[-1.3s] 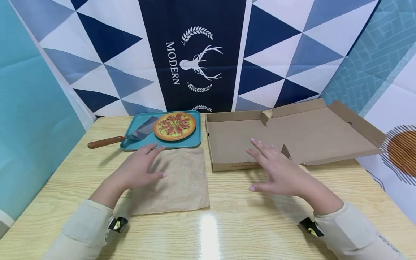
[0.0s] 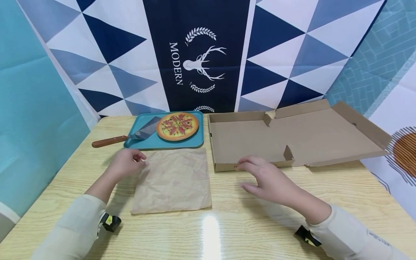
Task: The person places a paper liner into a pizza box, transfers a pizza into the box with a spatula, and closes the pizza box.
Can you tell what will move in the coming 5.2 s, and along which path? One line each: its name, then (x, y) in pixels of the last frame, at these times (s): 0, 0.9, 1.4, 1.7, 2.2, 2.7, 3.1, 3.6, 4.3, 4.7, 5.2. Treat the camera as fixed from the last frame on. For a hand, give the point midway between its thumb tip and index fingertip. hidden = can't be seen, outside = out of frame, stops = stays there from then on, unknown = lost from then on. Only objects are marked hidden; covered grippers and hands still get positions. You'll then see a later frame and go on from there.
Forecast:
brown paper liner: (174, 180) (173, 180) (176, 178) (174, 179) (168, 183) (168, 176) (168, 171) (169, 161) (172, 152) (177, 150) (186, 145)
left hand: (153, 162) (155, 163) (155, 164) (155, 166) (151, 164) (151, 160) (150, 155) (149, 149) (148, 142) (153, 140) (160, 137)
right hand: (245, 177) (243, 177) (244, 172) (245, 170) (245, 170) (246, 171) (246, 171) (246, 168) (224, 148) (220, 145) (227, 143)

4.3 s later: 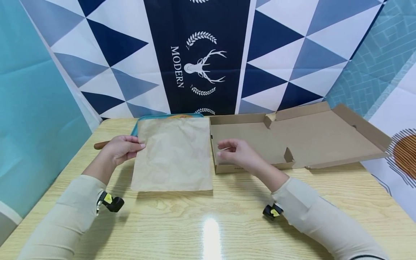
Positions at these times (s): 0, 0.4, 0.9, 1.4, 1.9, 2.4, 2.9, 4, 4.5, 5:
brown paper liner: (174, 154) (178, 151) (187, 147) (199, 141) (216, 139) (227, 139) (237, 134) (240, 130) (240, 131) (246, 136)
left hand: (150, 144) (154, 142) (162, 139) (171, 138) (190, 138) (202, 139) (212, 134) (219, 127) (220, 127) (227, 129)
right hand: (225, 150) (221, 147) (228, 145) (239, 140) (256, 138) (268, 138) (278, 138) (296, 146) (293, 154) (293, 154)

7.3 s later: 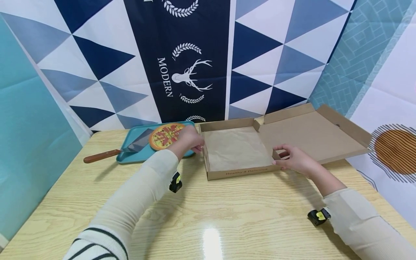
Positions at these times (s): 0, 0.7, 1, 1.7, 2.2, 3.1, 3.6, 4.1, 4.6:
left hand: (208, 144) (232, 161) (236, 165) (230, 164) (230, 164) (232, 156) (226, 150) (211, 151) (192, 154)
right hand: (280, 156) (279, 156) (279, 156) (279, 156) (279, 156) (275, 145) (263, 140) (252, 148) (229, 155)

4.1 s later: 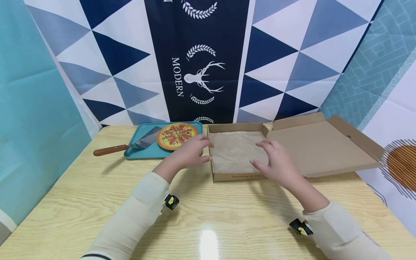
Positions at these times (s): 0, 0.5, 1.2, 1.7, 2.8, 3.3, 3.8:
left hand: (220, 153) (201, 155) (180, 154) (166, 153) (141, 139) (131, 140) (130, 154)
right hand: (262, 152) (238, 158) (208, 166) (197, 162) (199, 153) stops

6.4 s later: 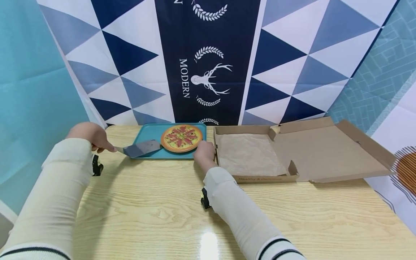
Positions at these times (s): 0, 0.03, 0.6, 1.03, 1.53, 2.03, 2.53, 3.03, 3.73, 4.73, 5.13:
metal spatula with wooden handle: (120, 149) (120, 150) (121, 150) (125, 150) (133, 150) (140, 149) (147, 148) (153, 148) (158, 146) stops
left hand: (115, 152) (115, 152) (117, 152) (122, 150) (133, 151) (140, 151) (147, 150) (152, 151) (160, 152) stops

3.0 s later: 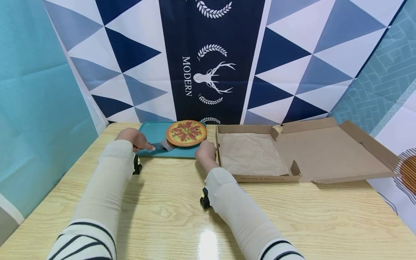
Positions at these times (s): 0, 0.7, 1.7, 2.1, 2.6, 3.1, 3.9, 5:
left hand: (154, 149) (162, 150) (164, 146) (164, 149) (164, 151) (162, 153) (158, 152) (155, 153)
right hand: (208, 151) (208, 151) (208, 151) (208, 151) (208, 152) (208, 152) (205, 156) (233, 152)

